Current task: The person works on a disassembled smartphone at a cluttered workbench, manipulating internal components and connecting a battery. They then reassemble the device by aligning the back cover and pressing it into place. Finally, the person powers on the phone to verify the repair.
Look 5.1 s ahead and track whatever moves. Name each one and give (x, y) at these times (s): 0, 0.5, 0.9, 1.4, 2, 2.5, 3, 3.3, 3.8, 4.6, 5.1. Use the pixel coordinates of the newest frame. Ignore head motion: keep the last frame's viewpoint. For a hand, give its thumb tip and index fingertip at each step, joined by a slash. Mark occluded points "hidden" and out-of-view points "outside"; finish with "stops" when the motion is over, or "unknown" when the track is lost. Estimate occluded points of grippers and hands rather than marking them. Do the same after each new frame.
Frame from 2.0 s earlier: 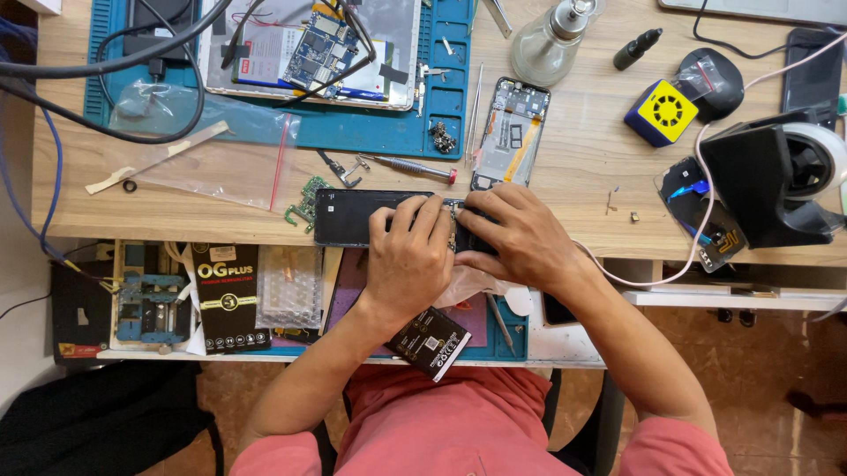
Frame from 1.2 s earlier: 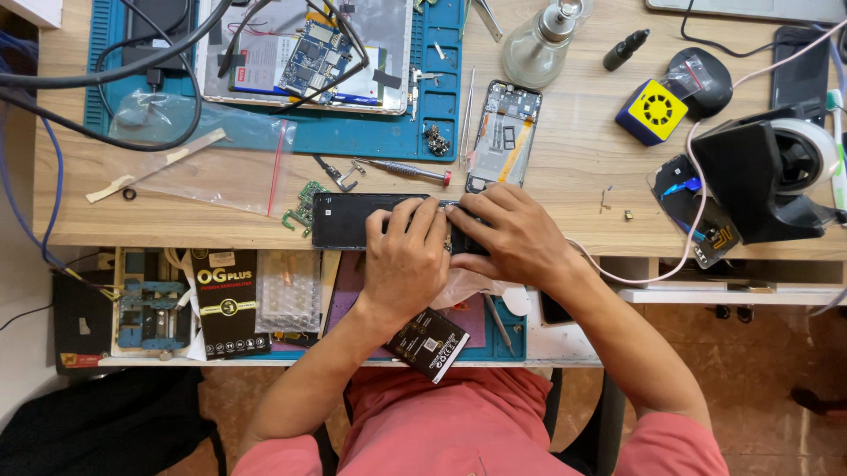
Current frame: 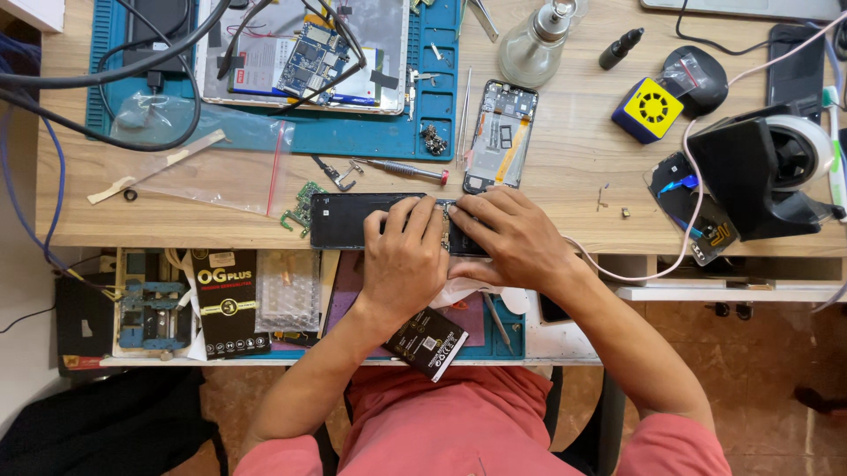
right hand: (443, 268)/(452, 215) (436, 260)/(449, 212) (436, 254)/(449, 212) (454, 257)/(457, 209) (451, 254)/(457, 209) (446, 250)/(449, 206) (449, 240)/(453, 210) (444, 240)/(452, 209) (441, 243)/(451, 207) (450, 257)/(456, 209) (444, 243)/(450, 207)

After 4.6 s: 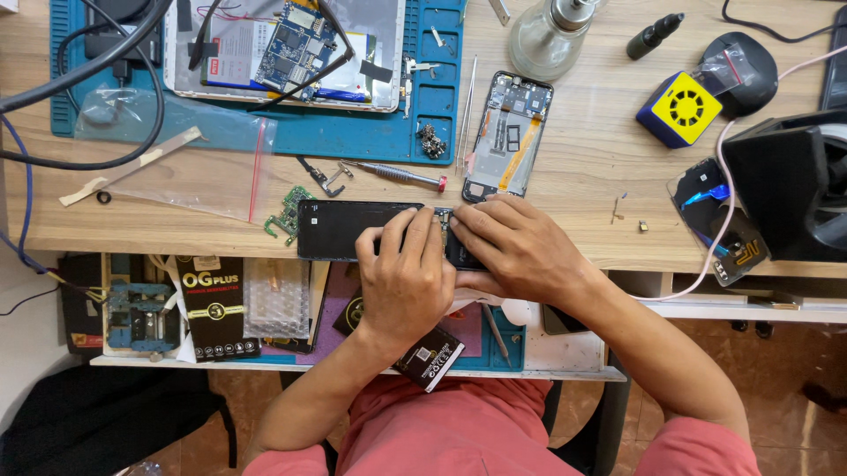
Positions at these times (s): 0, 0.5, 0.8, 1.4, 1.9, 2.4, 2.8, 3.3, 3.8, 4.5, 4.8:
black smartphone body: (467, 241) (464, 241) (464, 242) (466, 241) (465, 240) (466, 244) (461, 246) (474, 254) (474, 254) (474, 254) (479, 260)
black phone screen panel: (365, 231) (366, 230) (366, 231) (366, 231) (365, 230) (365, 233) (358, 239) (354, 241) (346, 240) (446, 265) (480, 259)
left hand: (438, 252)/(439, 217) (436, 252)/(440, 218) (436, 251)/(439, 220) (438, 251)/(438, 219) (438, 250)/(438, 218) (437, 252)/(438, 221) (422, 261)/(429, 218) (346, 319)/(359, 308) (338, 333)/(357, 327) (435, 315)/(406, 225) (441, 292)/(453, 211)
right hand: (444, 279)/(452, 226) (438, 265)/(446, 224) (437, 265)/(448, 225) (443, 278)/(448, 225) (435, 262)/(448, 225) (439, 272)/(448, 225) (432, 276)/(442, 225) (378, 285)/(373, 239) (343, 275)/(313, 212) (437, 303)/(462, 203) (482, 299)/(524, 242)

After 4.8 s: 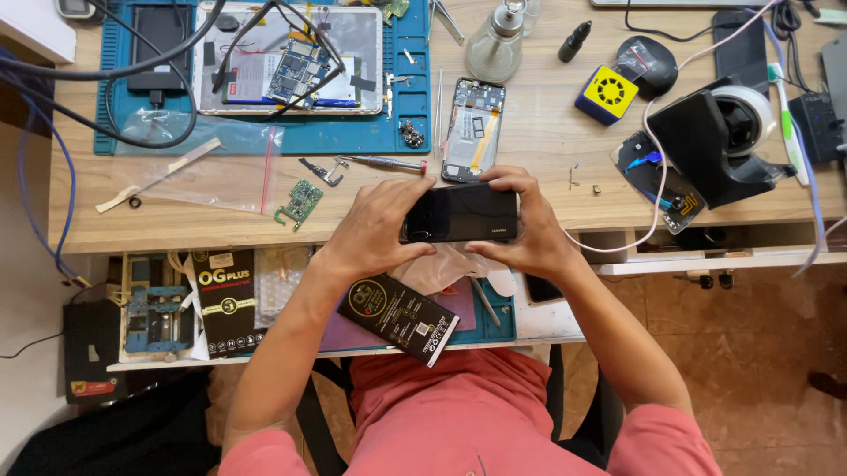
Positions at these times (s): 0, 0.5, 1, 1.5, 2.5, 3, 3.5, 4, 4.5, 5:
black smartphone body: (461, 216) (461, 214) (460, 214) (462, 212) (470, 218) (462, 224) (496, 192) (480, 198) (476, 206) (477, 208)
black phone screen panel: (461, 213) (461, 213) (461, 213) (462, 211) (471, 217) (463, 224) (497, 193) (480, 199) (477, 206) (478, 209)
left hand: (432, 253)/(435, 177) (433, 248)/(437, 180) (435, 239)/(433, 194) (435, 237)/(436, 200) (454, 247)/(450, 216) (440, 241)/(452, 229) (473, 219)/(460, 176) (468, 206)/(466, 186) (460, 212)/(438, 161) (469, 217)/(442, 162)
right hand: (466, 245)/(493, 187) (482, 241)/(493, 190) (483, 240)/(491, 195) (475, 239)/(471, 217) (473, 249)/(473, 223) (482, 246)/(475, 234) (516, 228)/(512, 209) (512, 226)/(524, 195) (527, 220)/(513, 196) (530, 227)/(515, 198)

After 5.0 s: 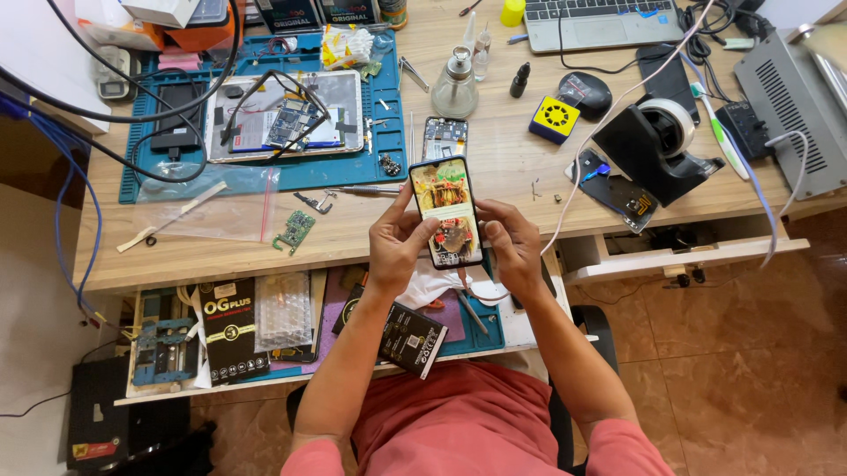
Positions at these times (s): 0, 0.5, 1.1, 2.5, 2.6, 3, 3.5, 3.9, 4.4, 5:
black smartphone body: (446, 213) (446, 213) (446, 217) (453, 226) (452, 226) (452, 226) (452, 228) stops
black phone screen panel: (446, 213) (446, 213) (446, 217) (453, 226) (452, 226) (452, 226) (452, 228) stops
left hand: (440, 222)/(412, 177) (439, 223)/(412, 180) (438, 228)/(409, 179) (425, 234)/(412, 195) (425, 234)/(413, 196) (425, 235)/(412, 196) (433, 233)/(434, 208) (435, 235)/(434, 210) (427, 238)/(409, 197) (437, 238)/(412, 188)
right hand: (491, 221)/(476, 199) (472, 226)/(475, 197) (473, 227)/(475, 202) (482, 229)/(482, 207) (482, 229)/(482, 209) (482, 231)/(481, 209) (483, 231)/(481, 209) (481, 234)/(478, 210) (494, 231)/(479, 218) (496, 240)/(474, 218)

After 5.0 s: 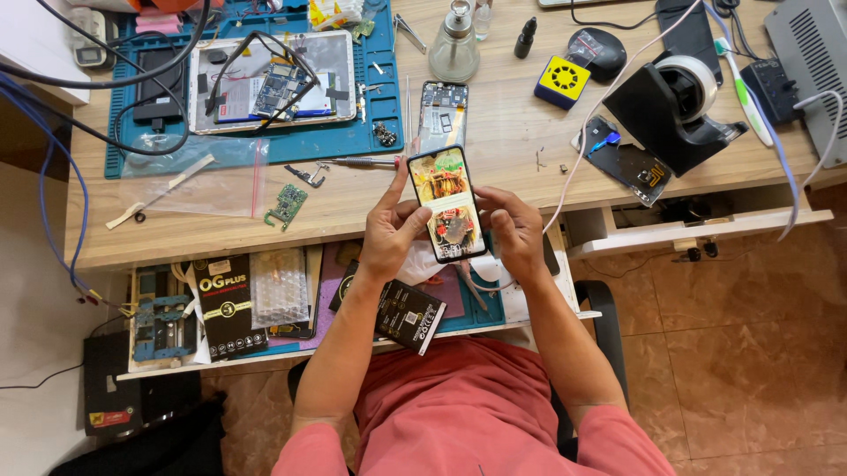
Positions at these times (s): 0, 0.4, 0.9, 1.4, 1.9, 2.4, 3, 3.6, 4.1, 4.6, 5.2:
black smartphone body: (447, 205) (448, 206) (450, 207) (450, 206) (448, 205) (449, 207) (444, 200) (446, 202) (446, 201) (445, 201) (460, 194)
black phone screen panel: (447, 205) (448, 206) (450, 207) (450, 206) (448, 205) (449, 207) (444, 200) (446, 202) (446, 201) (445, 201) (460, 194)
left hand: (432, 210)/(405, 156) (436, 211)/(410, 156) (436, 211)/(409, 156) (428, 210)/(406, 164) (426, 212)/(404, 167) (419, 211)/(404, 171) (426, 201)/(404, 151) (427, 203)/(405, 154) (422, 201)/(404, 156) (419, 203)/(403, 158) (447, 228)/(421, 168)
right hand: (494, 212)/(472, 188) (494, 214)/(474, 191) (504, 216)/(478, 190) (511, 214)/(479, 192) (511, 217)/(478, 190) (501, 221)/(479, 193) (451, 240)/(469, 171) (463, 217)/(470, 171) (465, 224)/(472, 176) (449, 245)/(472, 175) (517, 210)/(487, 169)

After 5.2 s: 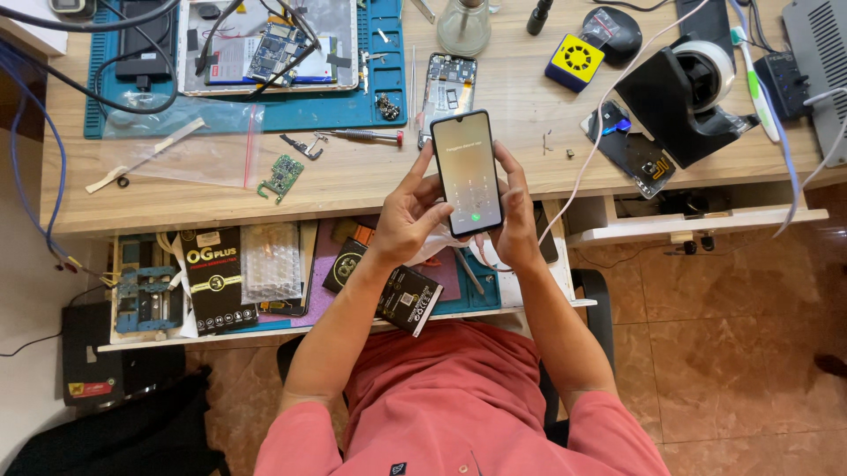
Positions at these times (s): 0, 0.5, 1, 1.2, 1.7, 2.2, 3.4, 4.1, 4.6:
left hand: (451, 208)/(428, 145) (452, 202)/(440, 163) (441, 191)/(424, 146) (438, 192)/(426, 147) (436, 193)/(431, 149) (427, 191)/(431, 149) (420, 193)/(426, 158) (419, 188)/(428, 149) (416, 187)/(429, 148)
right hand: (527, 193)/(496, 149) (530, 194)/(504, 143) (518, 199)/(494, 145) (521, 194)/(498, 157) (522, 199)/(499, 160) (523, 210)/(496, 161) (522, 213)/(500, 160) (533, 202)/(505, 171) (537, 204)/(505, 173)

